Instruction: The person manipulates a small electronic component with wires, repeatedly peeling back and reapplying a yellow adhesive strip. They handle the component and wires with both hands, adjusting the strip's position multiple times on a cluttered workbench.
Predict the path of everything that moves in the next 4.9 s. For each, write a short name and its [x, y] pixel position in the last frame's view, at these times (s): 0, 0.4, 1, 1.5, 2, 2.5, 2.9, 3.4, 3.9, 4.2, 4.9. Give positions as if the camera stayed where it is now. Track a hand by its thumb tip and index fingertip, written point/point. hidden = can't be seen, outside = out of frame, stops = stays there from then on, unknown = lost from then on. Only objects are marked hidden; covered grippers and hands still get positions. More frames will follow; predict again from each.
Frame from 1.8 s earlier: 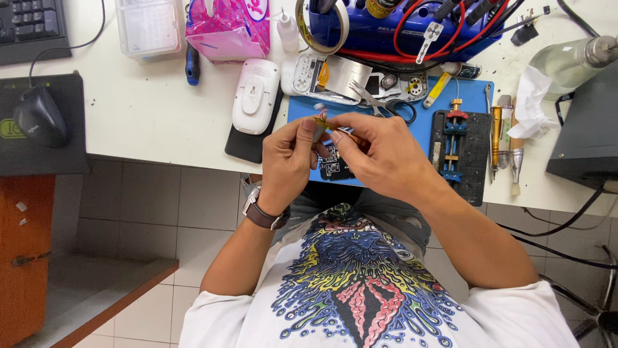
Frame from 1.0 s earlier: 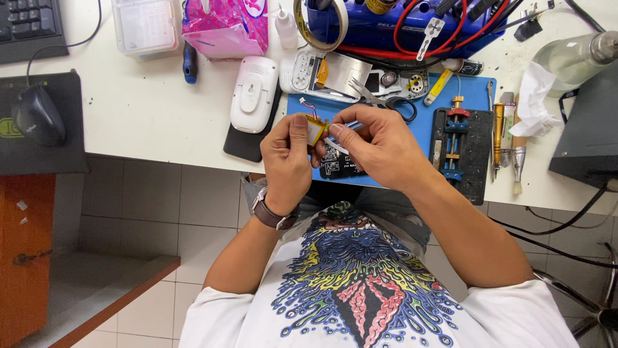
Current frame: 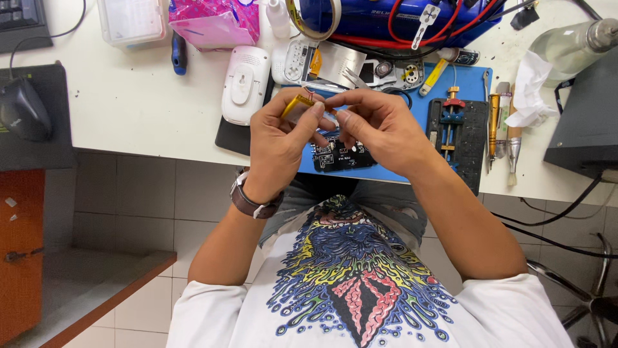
small yellow-edged battery with wires: [297, 108] [288, 91] [292, 77] [305, 70] [331, 87] [339, 91] [344, 91] [342, 77] [325, 70] [327, 77] [337, 86]
thin roll of amber tape: [330, 118] [333, 107] [334, 114] [332, 126] [334, 144] [339, 147] [339, 147] [337, 135] [351, 109] [350, 106] [354, 113]
black-handled scissors: [372, 91] [372, 91] [375, 101] [392, 113] [400, 116] [400, 118] [400, 118] [403, 118] [381, 123] [384, 122] hidden
left hand: [321, 103]/[322, 98] [316, 90]/[309, 86] [312, 82]/[313, 81] [322, 75]/[323, 82] [348, 99]/[342, 108] [355, 102]/[351, 110] [360, 100]/[357, 112] [360, 85]/[356, 97] [337, 70]/[344, 67] [332, 77]/[338, 69] [346, 91]/[349, 77]
right hand: [339, 113]/[328, 102] [369, 99]/[365, 82] [382, 128]/[386, 97] [406, 134]/[389, 100] [417, 131]/[391, 112] [415, 129]/[388, 112] [414, 128]/[387, 113] [418, 134]/[404, 113] [394, 131]/[388, 126] [390, 109]/[384, 102] [364, 89]/[358, 79]

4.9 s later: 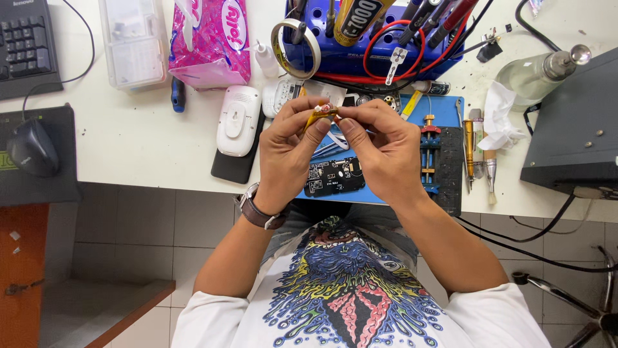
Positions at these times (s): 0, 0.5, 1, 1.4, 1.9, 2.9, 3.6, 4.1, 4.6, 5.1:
small yellow-edged battery with wires: [321, 116] [321, 122] [322, 124] [327, 125] [322, 124] [317, 125] [310, 119] [293, 131] [277, 115] [310, 123]
thin roll of amber tape: [337, 139] [340, 147] [334, 142] hidden hidden [323, 138] [327, 127] [322, 119] [327, 144] [331, 150]
left hand: [328, 120]/[331, 108] [329, 128]/[334, 121] [320, 131]/[323, 115] [320, 127]/[324, 117] [322, 128]/[325, 119] [316, 128]/[318, 117] [300, 123]/[305, 116] [283, 132]/[289, 126] [269, 121]/[274, 113] [321, 142]/[323, 134]
right hand: [345, 117]/[339, 109] [336, 120]/[337, 116] [341, 127]/[343, 124] [323, 135]/[325, 110] [319, 126]/[320, 115] [326, 130]/[329, 119] [328, 134]/[322, 106] [334, 136]/[329, 109] [345, 133]/[339, 106] [348, 132]/[341, 100]

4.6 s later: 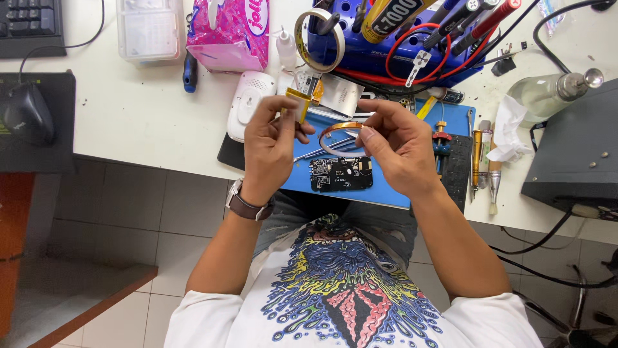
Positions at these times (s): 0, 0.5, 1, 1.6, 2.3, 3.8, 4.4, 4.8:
small yellow-edged battery with wires: [296, 104] [331, 116] [333, 125] [334, 117] [332, 121] [344, 139] [336, 145] [336, 147]
thin roll of amber tape: [344, 139] [348, 145] [351, 153] [353, 143] [351, 141] [362, 158] [359, 166] [358, 168]
left hand: [287, 110]/[293, 102] [340, 136]/[343, 128] [338, 137]/[344, 139] [338, 133]/[346, 131] [335, 139]/[338, 137] [336, 140]/[347, 135] [330, 145]/[340, 150] [331, 149]/[337, 151]
right hand: [363, 130]/[360, 102] [366, 129]/[364, 97] [365, 135]/[362, 98] [365, 136]/[360, 117] [359, 143]/[355, 129] [368, 146]/[362, 146] [356, 153]/[354, 156] [354, 154]/[351, 157]

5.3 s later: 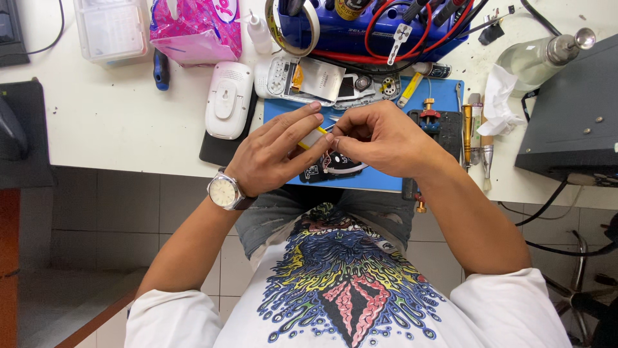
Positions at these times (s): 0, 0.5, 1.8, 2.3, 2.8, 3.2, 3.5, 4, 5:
small yellow-edged battery with wires: [313, 138] [309, 134] [301, 116] [299, 113] [304, 110] [294, 99] [303, 101] [311, 104] [315, 101]
thin roll of amber tape: [346, 158] [344, 158] [326, 137] [325, 139] [324, 143] [318, 139] [315, 144] [322, 149] [321, 154]
left hand: [316, 138]/[330, 140] [312, 137]/[322, 132] [304, 118]/[305, 103] [302, 115]/[302, 101] [304, 110]/[306, 99] [294, 98]/[302, 90] [296, 98]/[307, 90] [303, 103]/[305, 103] [317, 101]/[322, 107]
right hand: [334, 142]/[330, 146] [336, 139]/[326, 145] [331, 138]/[321, 123] [327, 144]/[318, 131] [335, 132]/[324, 125] [328, 136]/[321, 128] [318, 161]/[313, 146] [332, 161]/[322, 146] [359, 139]/[355, 125]

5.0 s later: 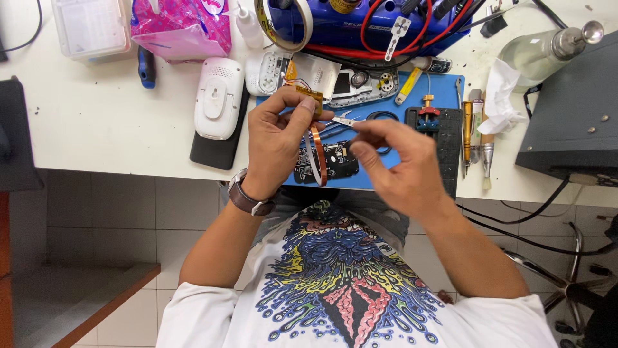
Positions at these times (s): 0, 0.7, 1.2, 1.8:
small yellow-edged battery with wires: [309, 100] [309, 93] [318, 90] [326, 98]
thin roll of amber tape: [316, 156] [310, 156] [330, 119] [337, 127]
left hand: [311, 100]/[317, 105] [312, 104]/[318, 110] [313, 100]/[319, 104] [321, 107]/[327, 113]
right hand: [356, 140]/[350, 126] [387, 138]/[371, 116] [380, 155]/[367, 124] [382, 163]/[368, 142]

